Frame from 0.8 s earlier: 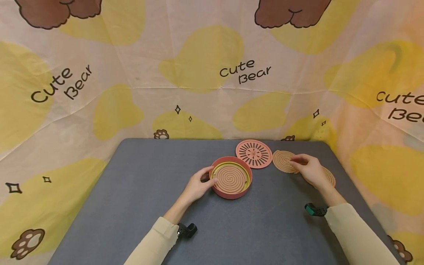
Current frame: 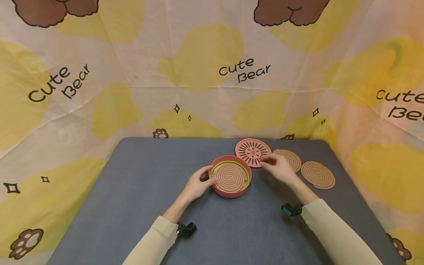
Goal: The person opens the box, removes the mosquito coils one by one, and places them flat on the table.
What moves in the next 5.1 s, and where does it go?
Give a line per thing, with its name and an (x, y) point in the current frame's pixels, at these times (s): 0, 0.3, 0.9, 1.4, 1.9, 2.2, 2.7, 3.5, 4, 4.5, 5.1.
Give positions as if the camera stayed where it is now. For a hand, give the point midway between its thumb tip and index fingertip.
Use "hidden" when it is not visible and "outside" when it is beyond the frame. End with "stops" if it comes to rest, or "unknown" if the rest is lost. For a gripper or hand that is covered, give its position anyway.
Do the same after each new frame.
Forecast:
tan spiral mosquito coil: (231, 177) (231, 177) (231, 177) (231, 177) (230, 178) (231, 178) (231, 176) (233, 176) (238, 171) (251, 170) (272, 173)
right hand: (258, 162) (249, 160) (232, 158) (223, 163) (221, 167) (222, 169) (225, 165) (229, 166) (236, 159) (250, 159) (272, 161)

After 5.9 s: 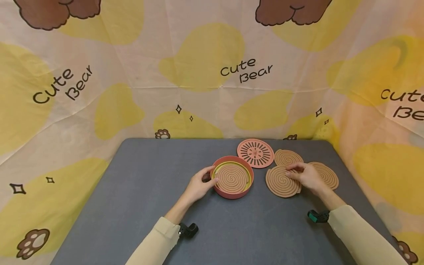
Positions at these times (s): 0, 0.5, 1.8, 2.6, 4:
right hand: (283, 171) (284, 173) (286, 169) (258, 169) (246, 172)

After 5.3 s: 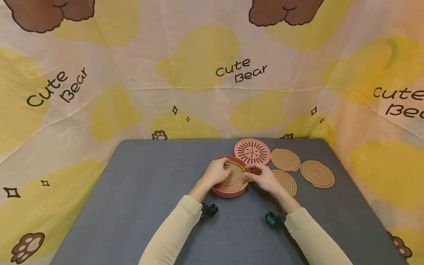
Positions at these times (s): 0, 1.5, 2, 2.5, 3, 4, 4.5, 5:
tan spiral mosquito coil: (229, 178) (227, 176) (222, 173) (207, 166) (186, 163) (155, 171) stops
left hand: (230, 165) (229, 165) (222, 160) (205, 154) (182, 151) (147, 163) (146, 166) (151, 163)

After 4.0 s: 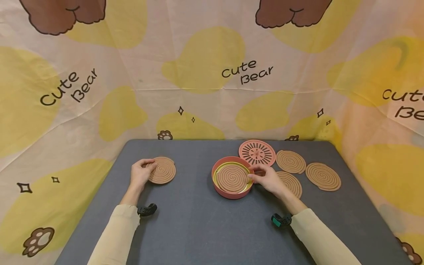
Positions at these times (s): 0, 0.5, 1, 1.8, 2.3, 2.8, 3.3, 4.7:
left hand: (153, 162) (152, 165) (157, 163) (186, 163) (202, 161) (217, 159) (229, 162) (235, 169)

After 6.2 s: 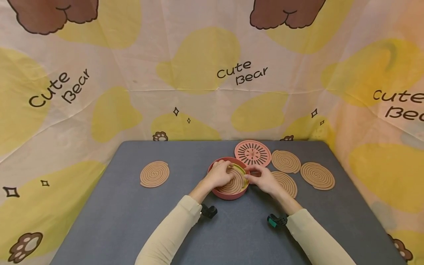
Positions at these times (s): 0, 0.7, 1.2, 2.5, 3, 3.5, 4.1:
tan spiral mosquito coil: (229, 180) (229, 180) (229, 179) (215, 169) (197, 162) (184, 164) (185, 172)
left hand: (232, 171) (232, 168) (230, 167) (212, 157) (191, 149) (176, 153) (177, 165)

